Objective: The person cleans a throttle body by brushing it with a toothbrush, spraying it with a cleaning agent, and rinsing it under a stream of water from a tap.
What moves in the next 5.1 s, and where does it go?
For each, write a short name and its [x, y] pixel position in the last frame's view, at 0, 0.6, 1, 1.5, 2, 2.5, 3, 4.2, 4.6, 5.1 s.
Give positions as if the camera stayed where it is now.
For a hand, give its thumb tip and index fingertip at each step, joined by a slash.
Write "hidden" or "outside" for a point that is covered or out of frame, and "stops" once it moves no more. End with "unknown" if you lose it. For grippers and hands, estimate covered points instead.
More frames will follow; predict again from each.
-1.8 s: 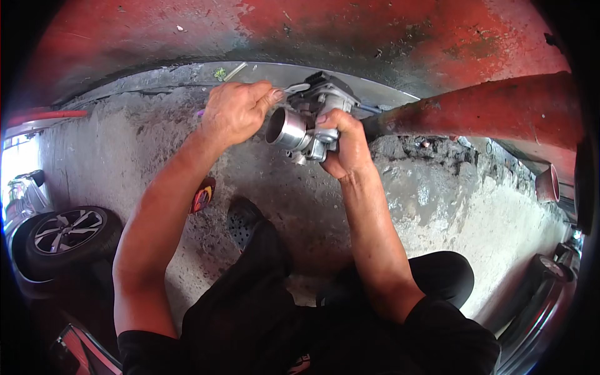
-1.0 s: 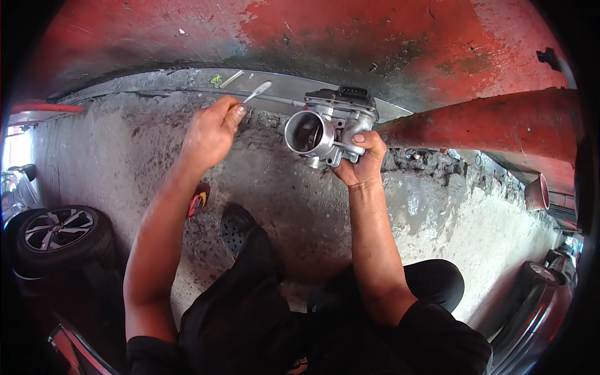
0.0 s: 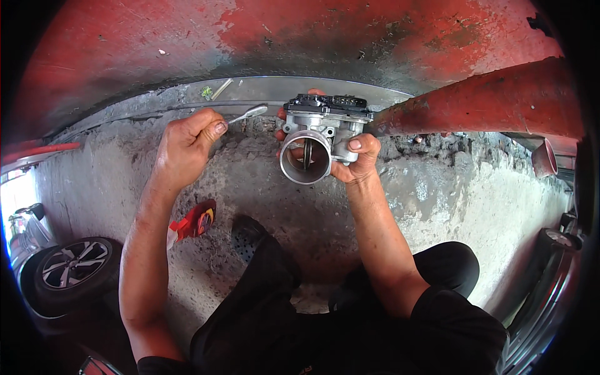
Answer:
metal throttle body with black cover: [322, 131] [321, 132] [320, 116] [309, 118] [323, 121] [299, 121] [305, 105] [310, 118] [326, 117] [328, 116]
purple and white toothbrush: [217, 126] [213, 121] [292, 133] [271, 148] [289, 167] [254, 123] [256, 115] [265, 134] [279, 130] [282, 135]
left hand: [225, 125]/[221, 125] [228, 116]/[217, 124] [290, 128]/[282, 138] [275, 121]/[279, 142] [298, 144]/[307, 170] [306, 129]/[282, 100] [303, 108]/[279, 83] [279, 141]/[265, 136] [294, 130]/[278, 127] [293, 134]/[277, 132]
right hand: [355, 143]/[311, 91] [346, 154]/[310, 92] [317, 143]/[319, 89] [305, 144]/[316, 97] [310, 145]/[336, 96] [301, 140]/[309, 99] [352, 119]/[315, 93] [319, 117]/[307, 121] [333, 117]/[320, 122] [335, 117]/[324, 119]

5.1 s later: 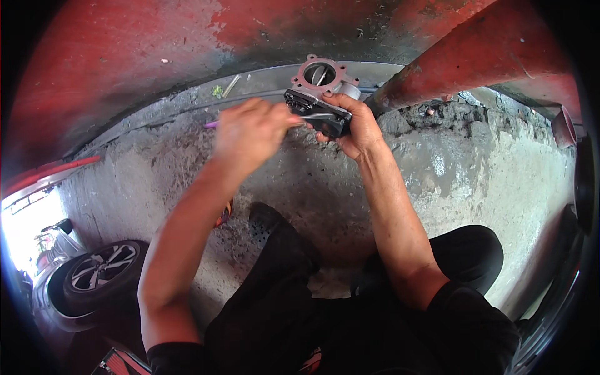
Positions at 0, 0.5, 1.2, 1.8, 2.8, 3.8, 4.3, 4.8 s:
metal throttle body with black cover: [322, 96] [331, 91] [321, 97] [325, 103] [315, 102] [304, 106] [311, 101] [311, 101]
purple and white toothbrush: [277, 120] [230, 108] [304, 133] [313, 150] [282, 135] [250, 152] [228, 117] [218, 155]
left hand: [287, 117]/[271, 118] [237, 107]/[233, 115] [305, 123]/[306, 135] [303, 124]/[318, 142] [287, 113]/[291, 125] [261, 128]/[267, 146] [239, 113]/[226, 115] [227, 148]/[238, 162]
right hand: [329, 95]/[319, 99] [341, 88]/[323, 91] [329, 95]/[315, 97] [326, 111]/[312, 116] [320, 101]/[310, 100] [305, 126]/[304, 103] [318, 122]/[312, 98] [325, 123]/[308, 96]

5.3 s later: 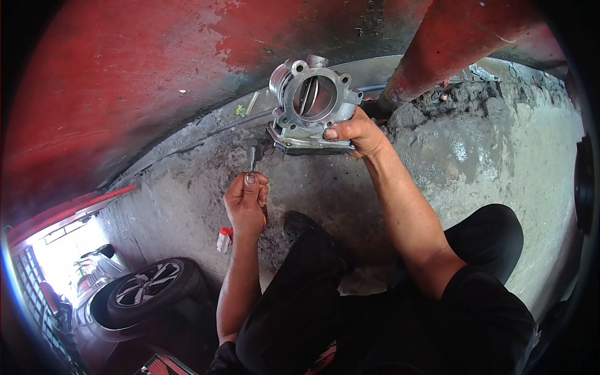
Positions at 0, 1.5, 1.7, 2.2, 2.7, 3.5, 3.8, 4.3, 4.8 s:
metal throttle body with black cover: [312, 106] [303, 117] [309, 117] [313, 117] [345, 117] [338, 119] [338, 124] [334, 122] [331, 110]
purple and white toothbrush: [250, 180] [257, 146] [262, 149] [265, 143] [238, 139] [280, 157] [285, 165] [281, 206] [289, 210]
left hand: [251, 173]/[264, 182] [272, 143]/[261, 144] [263, 138]/[250, 142] [282, 138]/[270, 144] [242, 137]/[243, 146] [299, 141]/[289, 149] [294, 155]/[288, 164] [285, 203]/[282, 206] [242, 240]/[229, 229]
right hand: [331, 133]/[306, 98] [315, 138]/[302, 116] [322, 138]/[311, 113] [326, 140]/[316, 108] [373, 124]/[335, 111] [352, 131]/[331, 106] [349, 136]/[334, 113] [349, 136]/[328, 110] [336, 115]/[329, 105]

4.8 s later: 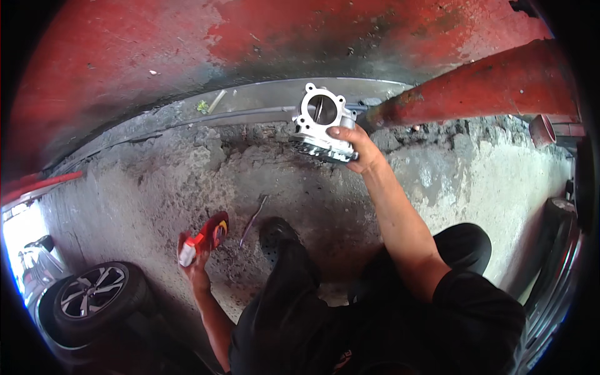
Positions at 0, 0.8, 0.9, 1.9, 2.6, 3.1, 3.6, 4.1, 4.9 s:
metal throttle body with black cover: [324, 124] [326, 128] [327, 128] [320, 143] [339, 139] [335, 137] [320, 120] [320, 117] [319, 105]
red spray bottle with white trigger head: [206, 238] [280, 194] [282, 196] [303, 196] [287, 187] [281, 168] [279, 173] [268, 182] [276, 198]
left hand: [201, 250]/[186, 237] [284, 191]/[274, 169] [294, 201]/[284, 179] [318, 201]/[307, 185] [316, 179]/[303, 161] [322, 147]/[306, 141] [311, 156]/[295, 145] [304, 156]/[284, 145] [317, 179]/[299, 166]
right hand: [332, 130]/[320, 119] [338, 135]/[320, 122] [338, 135]/[320, 123] [322, 148]/[316, 138] [344, 146]/[334, 133] [338, 148]/[329, 132] [320, 132]/[329, 116] [316, 136]/[331, 120] [330, 115]/[332, 101]

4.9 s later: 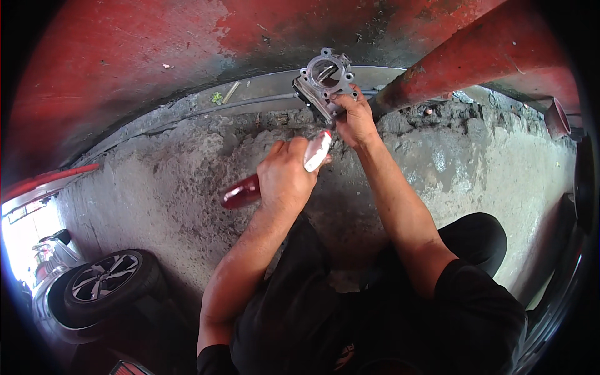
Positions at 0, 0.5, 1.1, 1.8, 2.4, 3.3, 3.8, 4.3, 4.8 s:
metal throttle body with black cover: [324, 86] [352, 87] [347, 83] [350, 81] [325, 83] [333, 81] [357, 97] [375, 86] [284, 93]
red spray bottle with white trigger head: [279, 173] [233, 151] [234, 171] [235, 169] [252, 154] [218, 190] [200, 221] [196, 222] [191, 218]
left hand: [323, 156]/[304, 143] [313, 137]/[300, 125] [309, 149]/[292, 147] [315, 153]/[299, 144] [304, 139]/[289, 136] [206, 171]/[201, 170] [197, 219]/[187, 212] [196, 225]/[178, 224] [244, 102]/[287, 84]
right hand: [336, 95]/[337, 82] [368, 80]/[339, 74] [345, 78]/[334, 82] [356, 79]/[325, 76] [348, 85]/[322, 72] [354, 84]/[329, 68] [378, 91]/[354, 82] [390, 79]/[360, 77] [311, 106]/[295, 69]

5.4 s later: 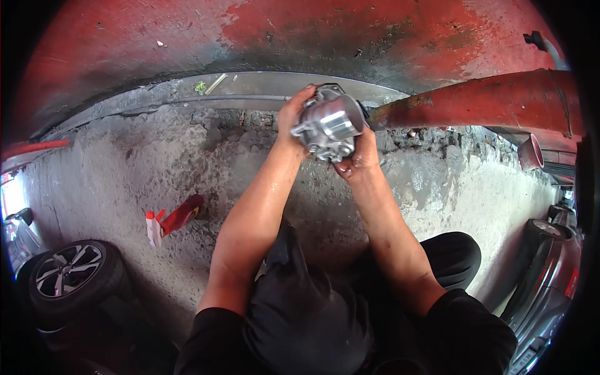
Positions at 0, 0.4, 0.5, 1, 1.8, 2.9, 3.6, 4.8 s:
metal throttle body with black cover: [330, 122] [338, 111] [333, 113] [336, 116] [334, 120] [336, 115] [330, 111] [340, 108]
purple and white toothbrush: [243, 204] [243, 204] [241, 206] [260, 151] [282, 121] [299, 141] [296, 142] [321, 142]
left hand: [308, 85]/[327, 87] [242, 209]/[233, 205] [242, 215]/[235, 211] [259, 163]/[261, 155] [291, 125]/[280, 124] [307, 140]/[296, 153] [310, 141]/[293, 155] [332, 138]/[319, 149]
right hand: [351, 113]/[333, 107] [350, 113]/[343, 110] [348, 115]/[343, 113] [352, 114]/[362, 120] [352, 114]/[367, 119] [347, 106]/[368, 108] [330, 108]/[357, 92] [343, 102]/[368, 85]

